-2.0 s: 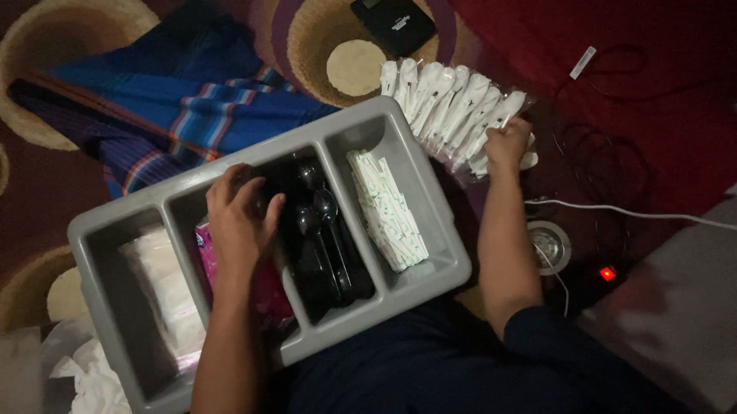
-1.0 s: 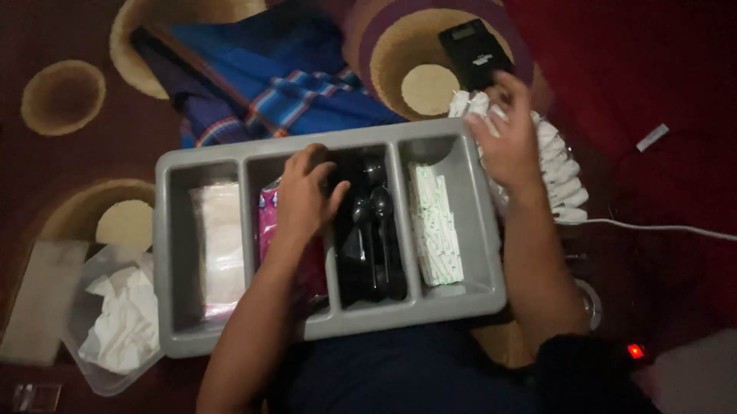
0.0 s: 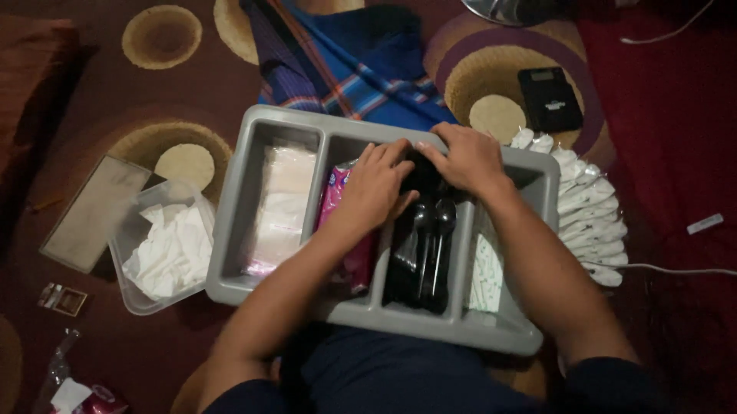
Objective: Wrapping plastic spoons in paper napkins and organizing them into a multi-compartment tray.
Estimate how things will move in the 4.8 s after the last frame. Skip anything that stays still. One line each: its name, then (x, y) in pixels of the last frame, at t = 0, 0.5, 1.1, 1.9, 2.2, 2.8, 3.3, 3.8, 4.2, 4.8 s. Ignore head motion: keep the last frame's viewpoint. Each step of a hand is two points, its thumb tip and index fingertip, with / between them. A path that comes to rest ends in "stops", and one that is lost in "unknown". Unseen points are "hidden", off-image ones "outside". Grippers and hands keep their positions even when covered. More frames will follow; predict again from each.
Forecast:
gray four-compartment cutlery tray: (383, 228) (400, 214) (405, 241) (413, 236) (403, 236) (421, 219) stops
torn white paper napkin: hidden hidden hidden hidden hidden hidden hidden hidden (171, 253) (111, 265)
left hand: (414, 197)/(411, 167) (369, 124)/(357, 89) (360, 167)/(346, 126) (271, 204)/(269, 193) (284, 193)/(278, 179) (170, 249)/(154, 248) (183, 248)/(171, 247) (149, 243)/(149, 245) (177, 263)/(172, 260) (91, 236)/(97, 235)
right hand: (423, 146)/(434, 135) (429, 124)/(449, 137) (419, 149)/(435, 153) (425, 152)/(441, 151) (428, 153)/(445, 154) (442, 142)/(440, 144) stops

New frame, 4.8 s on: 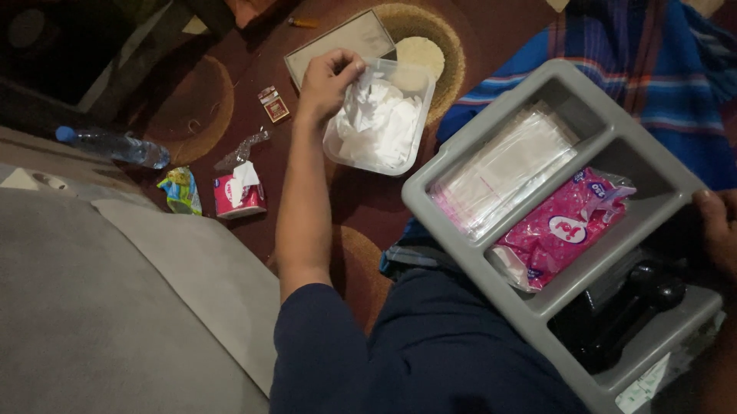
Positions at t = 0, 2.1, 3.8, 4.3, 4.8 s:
gray four-compartment cutlery tray: (593, 247) (587, 252) hidden (602, 255) (650, 271)
torn white paper napkin: (363, 101) hidden (239, 184) stops
white paper napkin: hidden hidden (371, 100) (381, 47) (727, 196)

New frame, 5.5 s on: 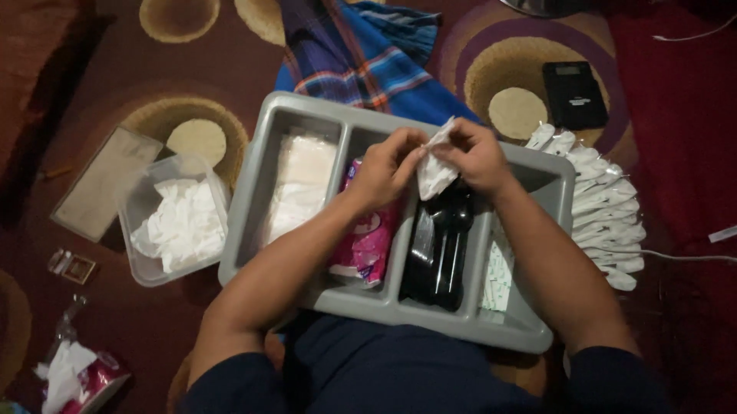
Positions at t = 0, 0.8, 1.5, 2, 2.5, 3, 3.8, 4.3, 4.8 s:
white paper napkin: (436, 163) (432, 165) (452, 130) (434, 155) (430, 144) (440, 124) (424, 153) (385, 151) (451, 163)
left hand: (423, 153)/(427, 143) (427, 147)/(427, 133) (408, 127)/(415, 128) (431, 156)/(422, 120) (398, 133)/(405, 128) (382, 124)/(381, 117) (403, 148)/(414, 135) (365, 132)/(373, 120) (450, 164)/(453, 146)
right hand: (433, 153)/(441, 140) (434, 160)/(444, 137) (468, 126)/(485, 105) (445, 152)/(453, 131) (468, 152)/(454, 133) (500, 122)/(505, 109) (444, 165)/(444, 154) (477, 172)/(482, 145) (442, 212)/(437, 183)

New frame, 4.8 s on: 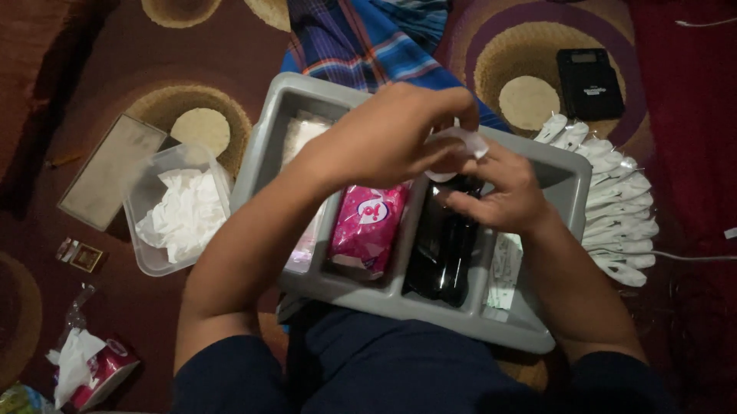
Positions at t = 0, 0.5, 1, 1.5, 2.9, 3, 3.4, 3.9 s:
white paper napkin: (458, 147) (450, 167) (539, 97) (542, 96) (503, 77) (502, 77) (472, 103) (468, 103)
black plastic spork: hidden hidden hidden (463, 215) (483, 122) (481, 125) (464, 140) (461, 136)
left hand: (458, 148)/(461, 129) (451, 119)/(474, 97) (467, 183)/(458, 171) (452, 231)/(440, 233) (464, 152)/(453, 127) (469, 154)/(451, 148) (460, 155)/(444, 106) (458, 167)/(448, 144)
right hand: (448, 199)/(443, 168) (469, 192)/(456, 185) (551, 96)/(562, 68) (544, 93)/(557, 69) (491, 122)/(507, 83) (489, 124)/(504, 83) (463, 133)/(494, 85) (473, 124)/(499, 83)

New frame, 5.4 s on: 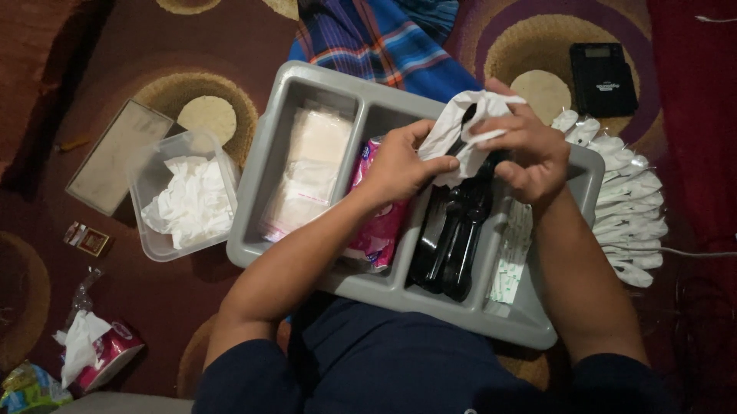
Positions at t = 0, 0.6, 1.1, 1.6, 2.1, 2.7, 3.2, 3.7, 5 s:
white paper napkin: (466, 129) (486, 125) (469, 119) (473, 111) (475, 115) (465, 120) (465, 119) (464, 116) (456, 134)
black plastic spork: (458, 143) (462, 139) (457, 135) (448, 140) (452, 143) (450, 146) (453, 146) (449, 149) (438, 165)
left hand: (459, 166)/(453, 140) (456, 164)/(456, 136) (453, 154)/(447, 127) (456, 151)/(448, 121) (455, 157)/(454, 125) (460, 158)/(453, 130) (461, 159)/(454, 129) (465, 163)/(447, 122) (450, 137)/(431, 105)
right hand: (495, 175)/(477, 148) (556, 115)/(574, 64) (476, 120)/(488, 107) (446, 165)/(444, 160) (546, 108)/(526, 80) (475, 134)/(479, 116) (465, 128)/(471, 128) (456, 128)/(464, 130) (440, 155)/(449, 166)

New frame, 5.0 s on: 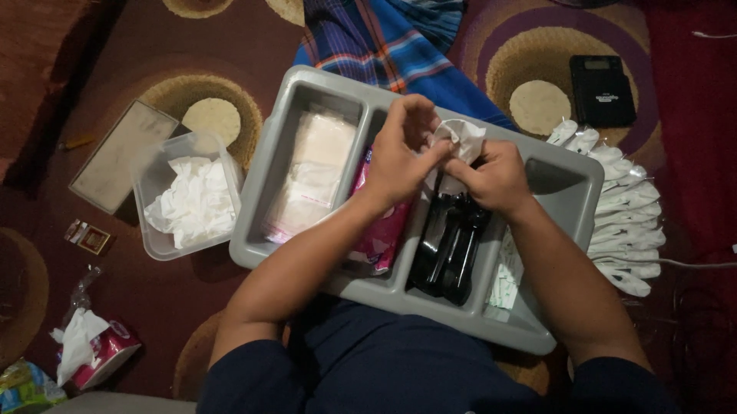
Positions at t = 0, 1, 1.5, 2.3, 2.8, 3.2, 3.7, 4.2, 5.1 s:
white paper napkin: (458, 140) (446, 143) (437, 139) (429, 131) (435, 150) (439, 159) (434, 156) (427, 131) (427, 120)
black plastic spork: (441, 170) (441, 170) (441, 165) (436, 158) (439, 165) (440, 173) (442, 169) (427, 136) (419, 125)
left hand: (453, 142)/(435, 111) (452, 143)/(445, 133) (456, 140)/(440, 125) (444, 126)/(431, 123) (441, 125)/(438, 128) (449, 139)/(447, 137) (441, 137)/(437, 131) (406, 104)/(403, 96) (396, 96)/(393, 90)
right hand: (442, 161)/(452, 171) (452, 141)/(459, 138) (451, 143)/(445, 124) (425, 157)/(433, 128) (461, 146)/(472, 113) (441, 157)/(447, 142) (445, 160)/(449, 142) (461, 158)/(465, 154) (470, 143)/(474, 139)

